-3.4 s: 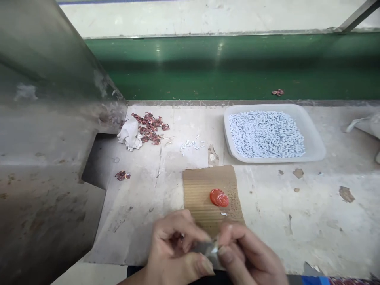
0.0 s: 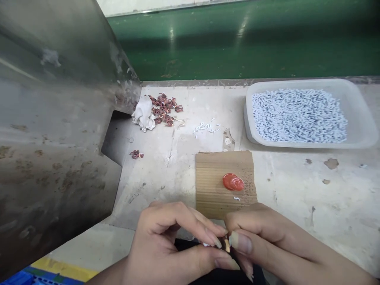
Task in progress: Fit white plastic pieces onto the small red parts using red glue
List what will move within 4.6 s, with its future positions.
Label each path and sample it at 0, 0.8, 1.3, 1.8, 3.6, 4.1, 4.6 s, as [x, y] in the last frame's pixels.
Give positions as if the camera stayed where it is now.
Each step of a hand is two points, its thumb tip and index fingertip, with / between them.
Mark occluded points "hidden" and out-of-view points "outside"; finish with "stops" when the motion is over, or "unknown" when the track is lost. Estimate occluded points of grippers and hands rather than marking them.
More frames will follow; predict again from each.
small red part: [223, 244] [224, 251] [222, 260] [226, 261] hidden [250, 59] [271, 54]
small red part: [137, 154] [137, 154] [137, 154] [137, 154] [137, 154] [147, 161] [160, 169]
white plastic piece: hidden [238, 260] [236, 271] [241, 263] hidden hidden hidden
left hand: [235, 264]/[223, 250] [236, 281]/[222, 247] outside/[216, 250] outside/[235, 260] [199, 224]/[192, 187] [139, 164]/[149, 153] [164, 172]/[161, 170]
right hand: [223, 233]/[248, 277] [238, 263]/outside [233, 279]/outside unknown

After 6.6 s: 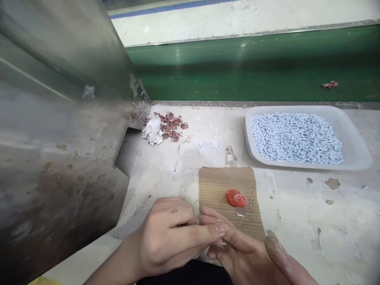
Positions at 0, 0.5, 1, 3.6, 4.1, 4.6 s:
small red part: hidden hidden [211, 228] [216, 255] [217, 256] [233, 264]
white plastic piece: hidden [237, 257] [238, 247] hidden [230, 255] [239, 263]
left hand: [217, 232]/[224, 230] [241, 278]/[238, 263] [213, 241]/[224, 223] [233, 263]/[205, 271] [234, 278]/[205, 258] [243, 279]/[225, 260]

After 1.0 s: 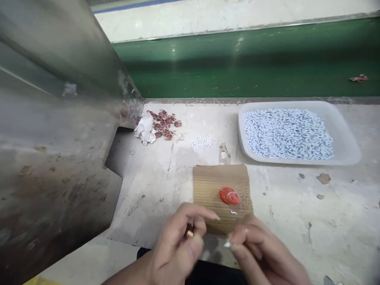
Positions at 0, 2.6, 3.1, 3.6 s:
small red part: [189, 232] [191, 262] [192, 263] [210, 269]
white plastic piece: [227, 245] hidden [217, 255] [226, 262]
left hand: [200, 241]/[213, 223] [219, 263]/[190, 273] [221, 277]/[190, 260] [229, 278]/[210, 261]

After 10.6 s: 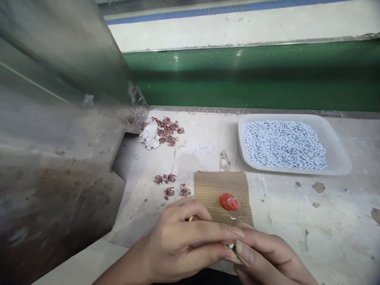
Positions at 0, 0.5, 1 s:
left hand: [237, 254]/[238, 235] [244, 280]/[237, 264] [198, 228]/[205, 224]

